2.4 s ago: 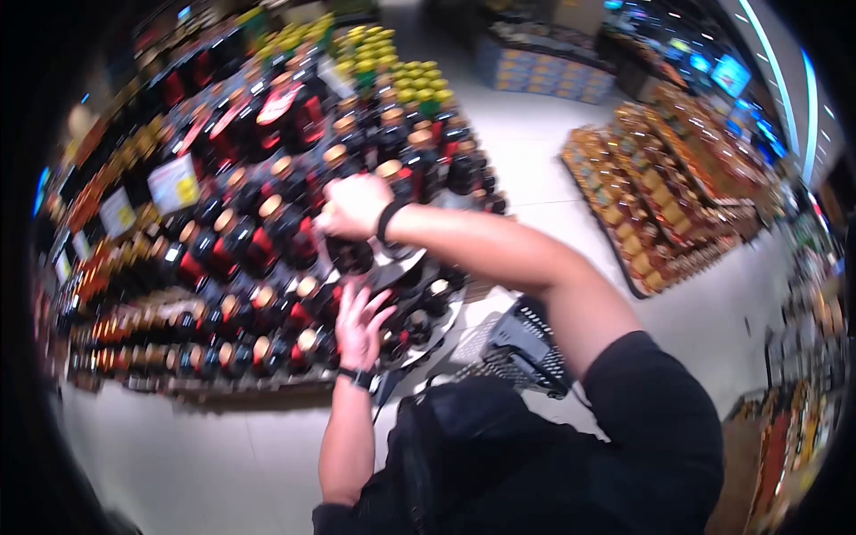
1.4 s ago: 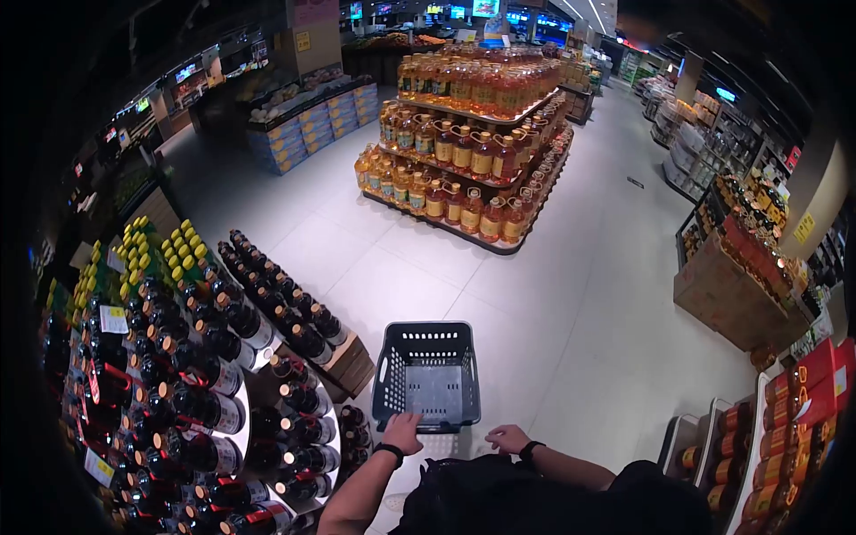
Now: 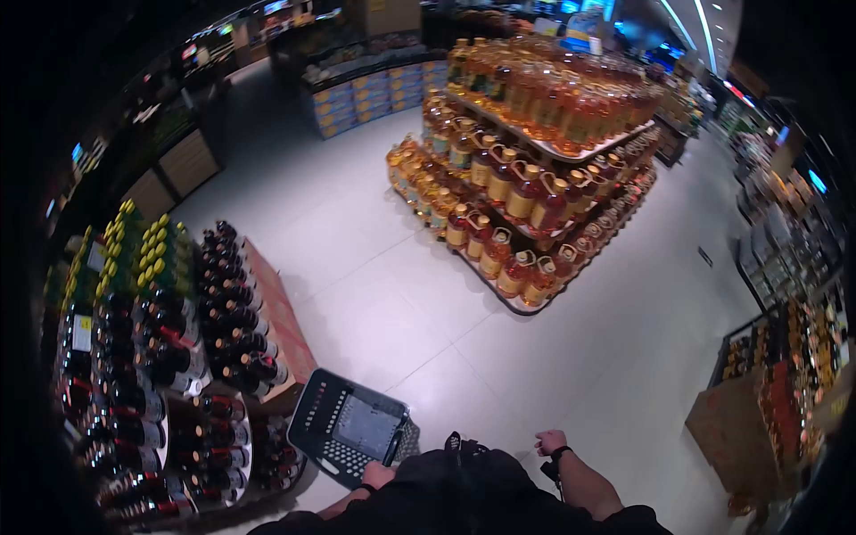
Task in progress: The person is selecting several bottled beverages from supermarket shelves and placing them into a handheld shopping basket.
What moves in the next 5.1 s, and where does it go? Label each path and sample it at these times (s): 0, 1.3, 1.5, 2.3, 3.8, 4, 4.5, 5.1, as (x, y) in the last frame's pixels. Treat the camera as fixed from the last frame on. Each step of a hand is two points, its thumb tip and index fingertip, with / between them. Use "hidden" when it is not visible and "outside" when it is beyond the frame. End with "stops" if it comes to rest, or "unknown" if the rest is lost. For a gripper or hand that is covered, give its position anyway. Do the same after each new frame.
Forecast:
dark gray wheeled shopping basket: (350, 428) (374, 319) (358, 302) (341, 185) (289, 133) (283, 128) (261, 129) (223, 142)
left hand: (395, 463)/(383, 467) (421, 301)/(424, 314) (398, 283)/(401, 295) (353, 185)/(359, 192) (288, 148)/(293, 145) (283, 143)/(286, 139) (257, 147)/(260, 144) (223, 158)/(223, 156)
right hand: (536, 431)/(536, 434) (468, 208)/(467, 210) (459, 203)/(460, 204) (372, 140)/(379, 140) (300, 121)/(303, 122) (289, 121)/(291, 123) (259, 131)/(261, 132) (220, 152)/(222, 152)

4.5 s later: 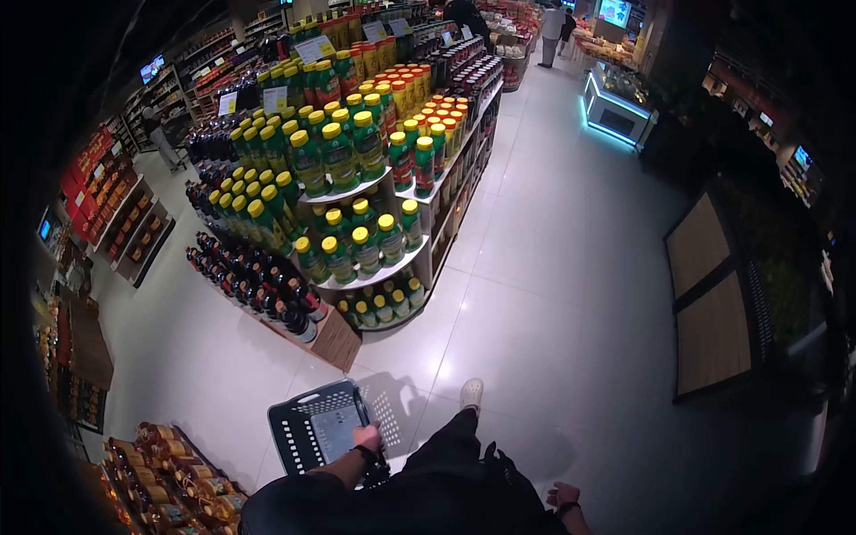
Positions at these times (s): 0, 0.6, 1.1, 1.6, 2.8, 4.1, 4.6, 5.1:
dark gray wheeled shopping basket: (324, 431) (389, 392) (445, 377) (485, 352) (544, 280) (560, 226) (558, 203) (559, 200)
left hand: (377, 415)/(377, 426) (459, 338)/(462, 340) (528, 301)/(533, 302) (564, 263)/(568, 266) (583, 188)/(590, 192) (613, 200)/(612, 203) (598, 185)/(597, 188) (518, 144)/(509, 148)
right hand: (558, 475)/(556, 476) (609, 357)/(606, 362) (641, 292)/(639, 297) (615, 236)/(613, 239) (594, 164)/(594, 167) (587, 146)/(592, 146) (582, 131)/(585, 132) (583, 132)/(581, 126)

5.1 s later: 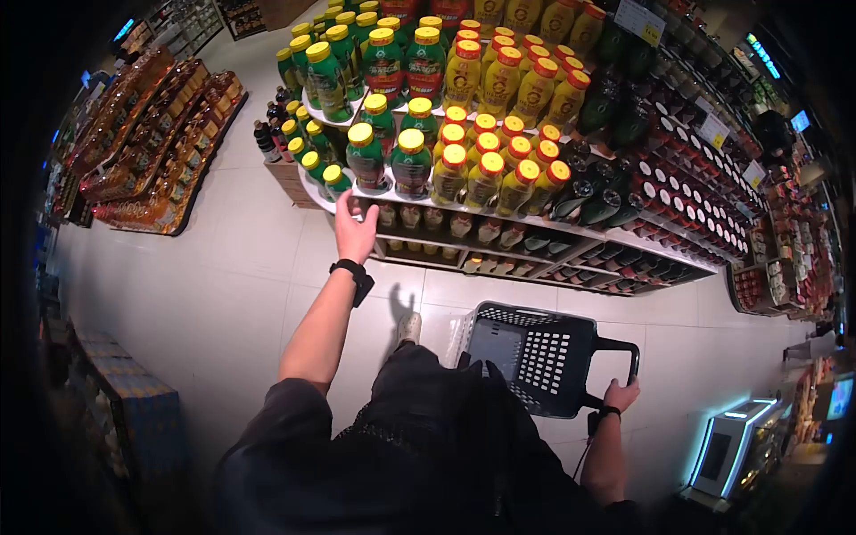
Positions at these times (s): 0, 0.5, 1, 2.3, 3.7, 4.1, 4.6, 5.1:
dark gray wheeled shopping basket: (531, 357) (537, 349) (537, 349) (537, 349) (537, 349) (537, 349) (542, 343) (543, 344)
green bottle with red label and yellow cap: (366, 156) (373, 153) (354, 154) (400, 197) (565, 348) (540, 342) (544, 343) (545, 358)
left hand: (378, 205)/(355, 190) (378, 129)/(356, 120) (347, 130)/(332, 117) (360, 130)/(394, 127) (584, 343)/(581, 323) (555, 339)/(549, 324) (553, 347)/(544, 334) (554, 365)/(545, 352)
right hand: (617, 377)/(633, 372) (535, 339)/(539, 334) (516, 318)/(518, 316) (430, 217)/(434, 185) (579, 387)/(585, 374) (615, 422)/(619, 419) (644, 358)/(643, 359) (641, 363)/(642, 370)

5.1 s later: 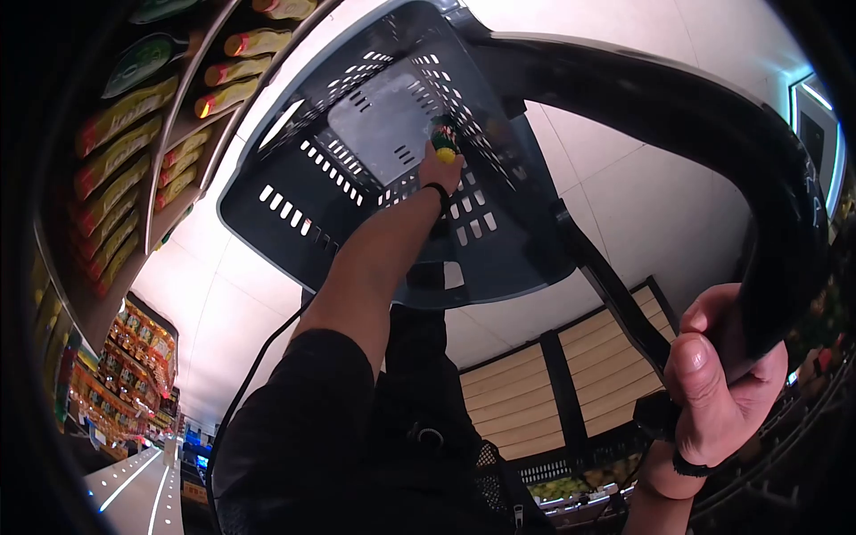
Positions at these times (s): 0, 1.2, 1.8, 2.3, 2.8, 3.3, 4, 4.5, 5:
dark gray wheeled shopping basket: (395, 154) (428, 157) (442, 188) (447, 196) (471, 217) (525, 177) (524, 132) (541, 125) (587, 89)
green bottle with red label and yellow cap: (444, 139) (446, 106) stops
left hand: (463, 153)/(430, 137) (408, 483)/(396, 452) (409, 520)/(393, 485) outside/(451, 521) (392, 519)/(384, 506) (350, 511)/(347, 499) unknown
right hand: (684, 343)/(704, 320) (593, 511)/(604, 507) (600, 505)/(591, 493) (571, 455)/(566, 456) (499, 470)/(494, 476) (491, 459)/(476, 458) outside (306, 527)/(363, 513) outside

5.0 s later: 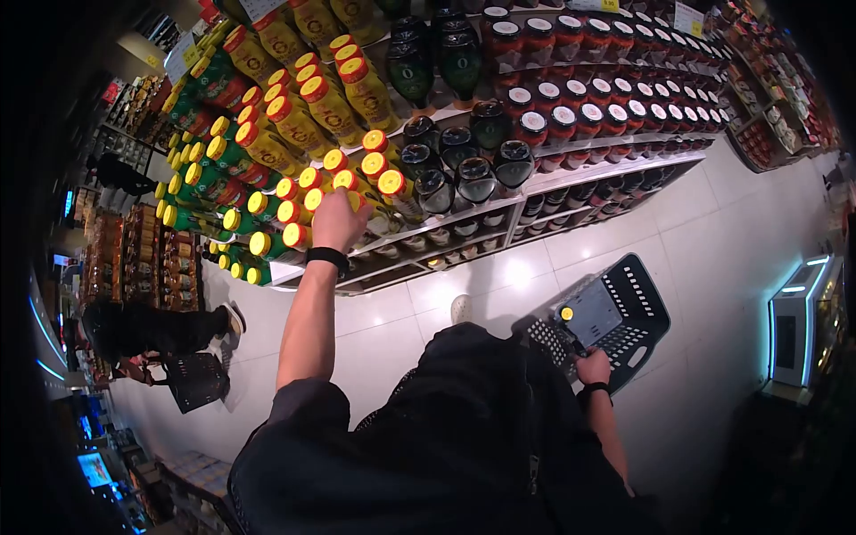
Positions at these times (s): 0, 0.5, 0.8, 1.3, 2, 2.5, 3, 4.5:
dark gray wheeled shopping basket: (609, 321) (620, 319) (620, 319) (620, 319) (620, 319) (620, 319) (636, 302) (640, 312)
yellow bottle with red-rimmed cap: (370, 213) (372, 244) (511, 304) (580, 339) (637, 359) (643, 381) (665, 303) (608, 312)
left hand: (368, 205)/(346, 196) (334, 220)/(317, 222) (479, 269)/(470, 289) (581, 299)/(574, 312) (655, 325)/(651, 304) (659, 399)/(664, 364) (682, 312)/(676, 288) (608, 315)/(603, 309)
right hand: (573, 353)/(584, 352) (578, 347)/(593, 327) (600, 324)/(563, 318) (656, 357)/(615, 360) (656, 423)/(697, 376) (664, 431)/(690, 377) (635, 380)/(646, 364) (636, 355)/(641, 345)

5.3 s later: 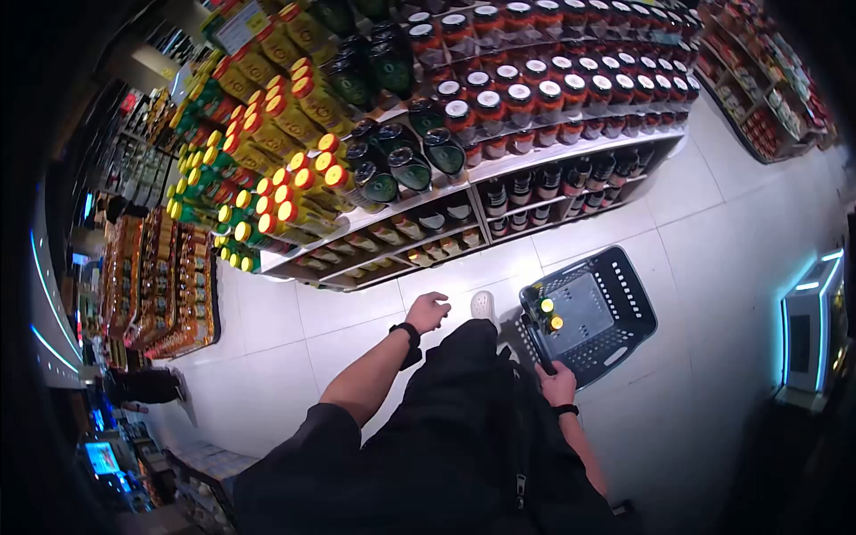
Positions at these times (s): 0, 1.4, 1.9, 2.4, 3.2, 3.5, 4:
dark gray wheeled shopping basket: (588, 317) (600, 276) (630, 275) stops
dark squeeze bottle with green label and orange cap: (376, 185) (360, 184) (394, 215) (532, 261) (591, 250) (616, 262) (632, 254)
left hand: (456, 302)/(455, 297) (341, 183)/(334, 163) (364, 226)/(359, 188) (496, 252)/(516, 209) (612, 267)/(595, 183) (624, 289)/(636, 218) (669, 239)/(651, 212)
right hand: (538, 363)/(545, 366) (576, 329)/(589, 321) (573, 224)/(566, 215) (608, 241)/(584, 242) (668, 279)/(659, 244) (696, 267)/(676, 261) (711, 252)/(690, 266)

